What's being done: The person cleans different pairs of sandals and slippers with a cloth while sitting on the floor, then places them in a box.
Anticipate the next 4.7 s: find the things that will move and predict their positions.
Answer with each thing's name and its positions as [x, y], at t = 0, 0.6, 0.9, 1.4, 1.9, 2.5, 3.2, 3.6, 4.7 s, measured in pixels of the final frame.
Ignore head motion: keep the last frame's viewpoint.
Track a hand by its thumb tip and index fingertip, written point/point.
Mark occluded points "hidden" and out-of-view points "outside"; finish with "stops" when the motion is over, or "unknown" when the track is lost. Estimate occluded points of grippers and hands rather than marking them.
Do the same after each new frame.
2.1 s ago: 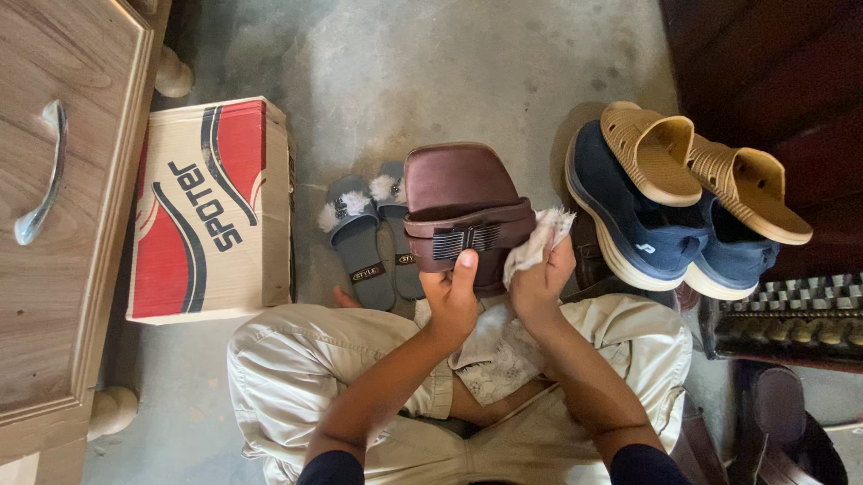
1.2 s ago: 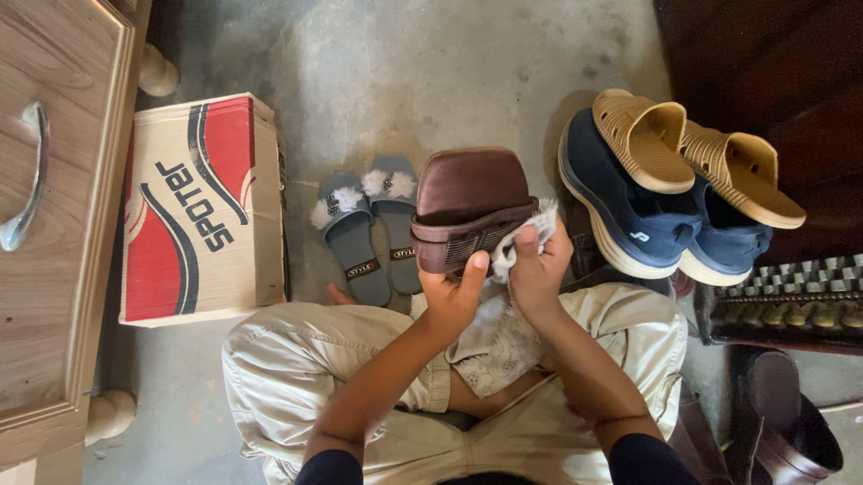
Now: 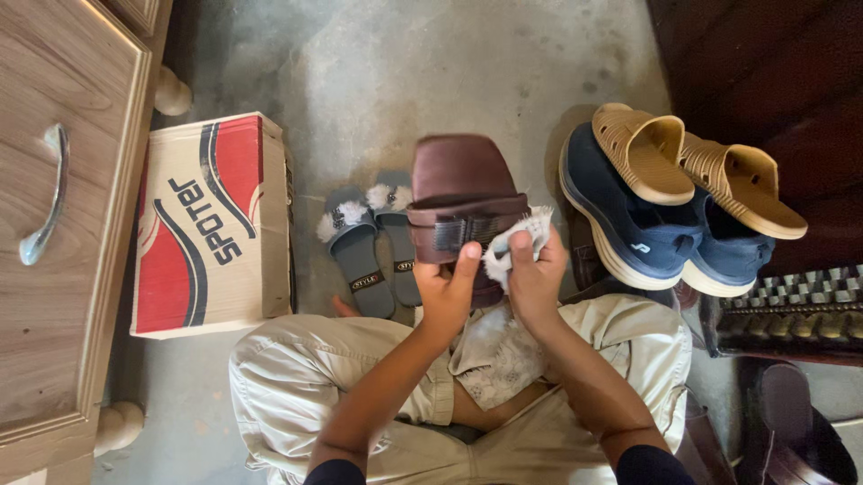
brown sandal with metal buckle: [462, 216] [489, 217] [498, 218] [478, 249] [459, 250] [442, 247] [431, 249] [434, 248] [431, 241]
white cleaning cloth: [507, 259] [541, 254] [540, 246] [517, 266] [498, 270] [523, 252] [509, 268] [516, 267] [486, 303]
left hand: [472, 248]/[463, 231] [505, 260]/[490, 233] [524, 272]/[499, 230] [464, 278]/[442, 219] [437, 266]/[453, 187] [465, 275]/[395, 196] [466, 282]/[407, 225] [459, 262]/[409, 218] [411, 293]/[457, 196]
right hand: [524, 242]/[511, 237] [543, 230]/[534, 218] [553, 228]/[536, 215] [527, 224]/[500, 218] [497, 237]/[477, 229] [590, 268]/[528, 215] [464, 330]/[472, 269] [455, 380]/[483, 260] [446, 319]/[485, 238]

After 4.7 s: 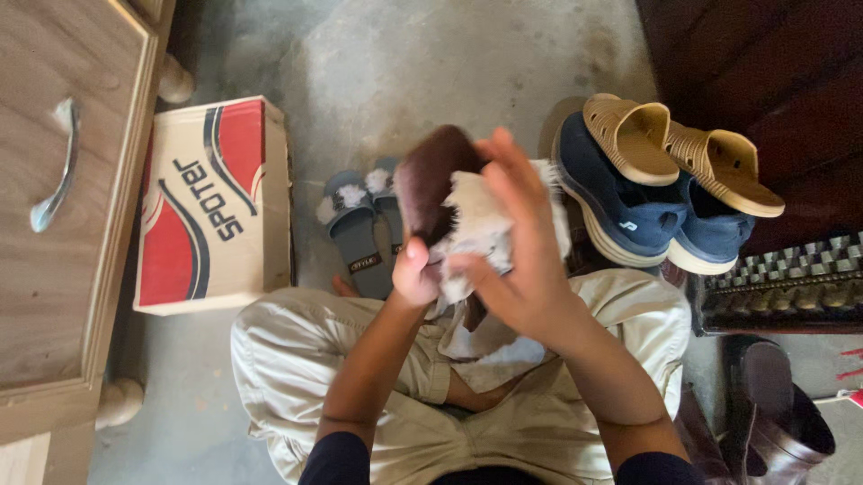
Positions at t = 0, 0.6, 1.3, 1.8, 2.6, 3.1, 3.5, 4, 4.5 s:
brown sandal with metal buckle: [431, 202] [451, 238] [398, 209] [435, 209] [455, 242] [449, 245] [452, 242] [457, 251] [462, 251]
white cleaning cloth: [480, 242] [553, 288] [458, 255] [483, 252] [497, 241] [484, 239] [487, 229] stops
left hand: [413, 244]/[454, 166] [403, 256]/[466, 154] [330, 192]/[384, 147] [399, 186]/[402, 162] [477, 246]/[485, 206] [457, 236]/[462, 211] [493, 245]/[463, 206] [450, 280]/[460, 215] [449, 223]/[455, 210]
right hand: [444, 264]/[479, 178] [607, 322]/[576, 284] [468, 244]/[473, 191] [490, 230]/[494, 185] [503, 225]/[525, 196] [488, 247]/[487, 189] [506, 234]/[504, 194] [501, 232]/[495, 207] [475, 236]/[517, 186]

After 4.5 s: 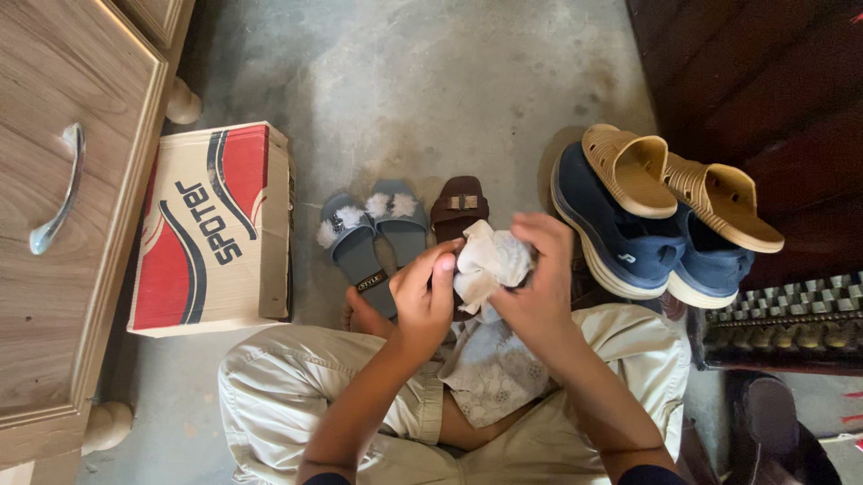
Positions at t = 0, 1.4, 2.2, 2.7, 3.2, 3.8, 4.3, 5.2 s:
brown sandal with metal buckle: [461, 286] [441, 279] [471, 273] [478, 276] [492, 280] [469, 293] [471, 319] [439, 312]
white cleaning cloth: [488, 269] [475, 262] [504, 352] [494, 341] [499, 354] [491, 366] [501, 370] [540, 260]
left hand: [448, 256]/[454, 243] [403, 243]/[365, 219] [402, 292]/[376, 273] [422, 287]/[398, 279] [462, 287]/[428, 260] [471, 320]/[458, 233] [486, 383]/[446, 292] [391, 316]/[405, 279]
right hand: [475, 273]/[519, 225] [516, 243]/[495, 231] [489, 293]/[499, 289] [523, 253]/[582, 225] [516, 282]/[549, 271] [494, 257]/[535, 208] [486, 265]/[550, 196] [516, 222]/[548, 180]

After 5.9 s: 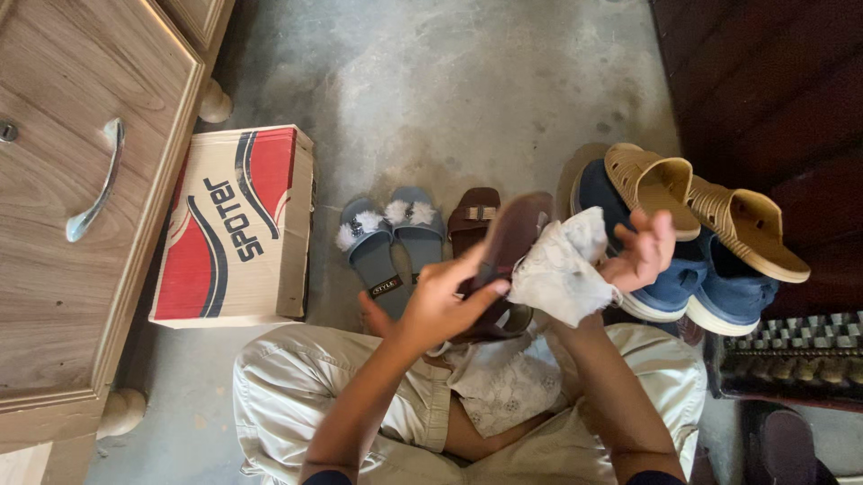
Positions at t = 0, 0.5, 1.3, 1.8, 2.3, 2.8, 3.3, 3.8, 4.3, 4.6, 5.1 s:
brown sandal with metal buckle: [504, 263] [492, 261] [435, 234] [490, 265] [492, 270] [457, 249] [495, 285] [475, 275] [487, 280] [473, 273] [471, 268]
white cleaning cloth: [560, 276] [509, 302] [522, 272] [508, 243] [526, 231] [521, 268] [542, 272] [509, 265] [517, 279] [500, 281] [502, 287]
left hand: [504, 287]/[498, 237] [475, 271]/[491, 243] [425, 233]/[424, 218] [484, 261]/[492, 236] [486, 266]/[492, 242] [422, 247]/[436, 218] [468, 292]/[493, 243] [472, 265]/[460, 216] [494, 287]/[479, 244] [475, 270]/[470, 235] [479, 273]/[469, 230]
right hand: [548, 245]/[638, 239] [516, 275]/[525, 255] [674, 204]/[669, 206] [508, 252]/[510, 253] [523, 234]/[520, 227] [529, 277]/[537, 269] [520, 282]/[561, 258] [516, 254]/[526, 230] [533, 235]/[533, 244] [502, 272]/[510, 238] [515, 268]/[511, 235]

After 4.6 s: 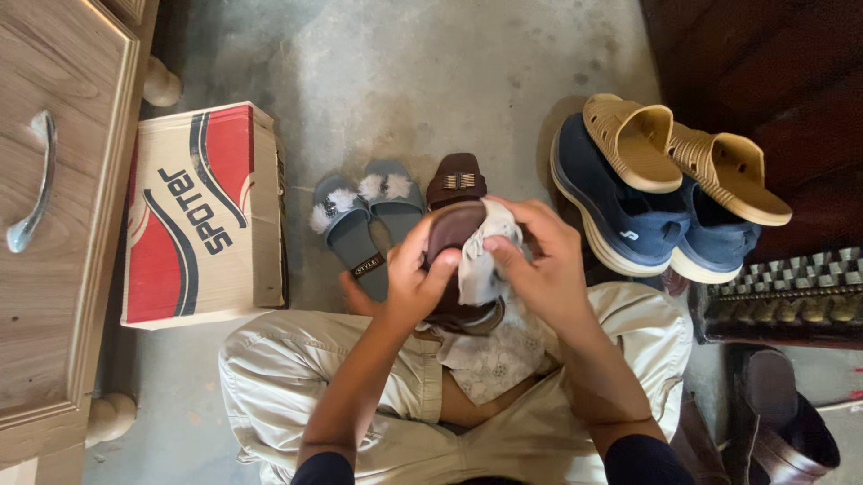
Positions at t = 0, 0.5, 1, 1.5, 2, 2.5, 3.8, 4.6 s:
brown sandal with metal buckle: [454, 252] [452, 247] [474, 276] [485, 261] [470, 248] [454, 238] [367, 229] [430, 291]
white cleaning cloth: [483, 259] [486, 265] [501, 251] [522, 236] [530, 203] [490, 243] [447, 266] [486, 298]
left hand: [456, 249]/[449, 211] [460, 252]/[447, 207] [491, 264]/[472, 215] [501, 262]/[478, 215] [464, 237]/[436, 199] [447, 233]/[421, 192] [353, 235]/[322, 201] [362, 378]/[396, 320]
right hand: [484, 249]/[490, 212] [498, 243]/[491, 209] [501, 236]/[516, 225] [524, 217]/[515, 198] [550, 181]/[548, 157] [479, 243]/[497, 222] [451, 271]/[451, 254] [509, 231]/[476, 214]

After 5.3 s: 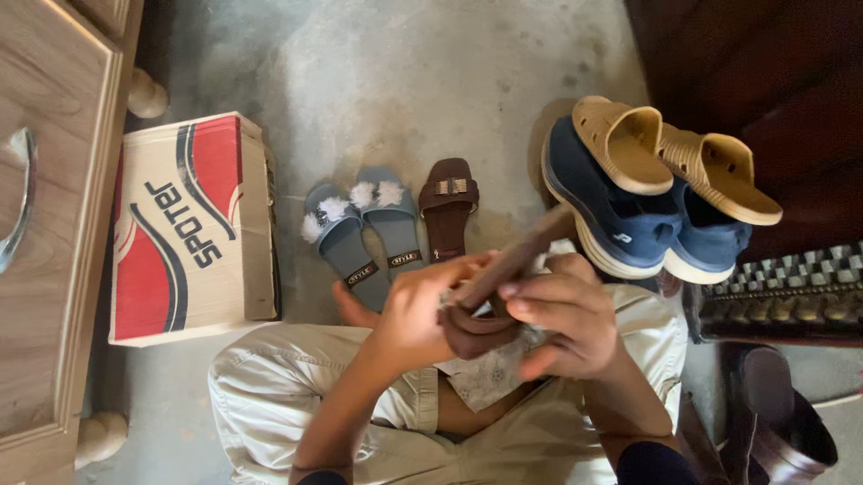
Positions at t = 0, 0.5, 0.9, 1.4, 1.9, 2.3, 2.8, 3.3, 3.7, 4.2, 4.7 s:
brown sandal with metal buckle: [496, 280] [449, 228] [500, 257] [451, 265] [473, 246] [488, 262] [484, 267] [488, 284] [443, 252] [433, 263] [442, 280]
white cleaning cloth: [506, 344] [502, 293] [459, 283] [465, 260] [495, 267] [559, 220] [541, 240] [566, 241] [467, 271] [454, 281] [469, 304]
left hand: [508, 322]/[480, 259] [462, 296]/[417, 222] [487, 312]/[483, 250] [473, 292]/[458, 231] [472, 291]/[456, 236] [480, 307]/[460, 254] [487, 308]/[462, 261] [473, 331]/[470, 280] [452, 302]/[435, 232] [456, 306]/[434, 237] [458, 328]/[446, 250]
right hand: [528, 372]/[523, 306] [492, 306]/[515, 296] [460, 303]/[438, 289] [488, 249]/[473, 231] [491, 262]/[504, 254] [559, 226]/[572, 224] [525, 229]/[553, 229] [552, 220]/[578, 222] [479, 277]/[472, 251] [449, 330]/[459, 267] [459, 343]/[459, 284]

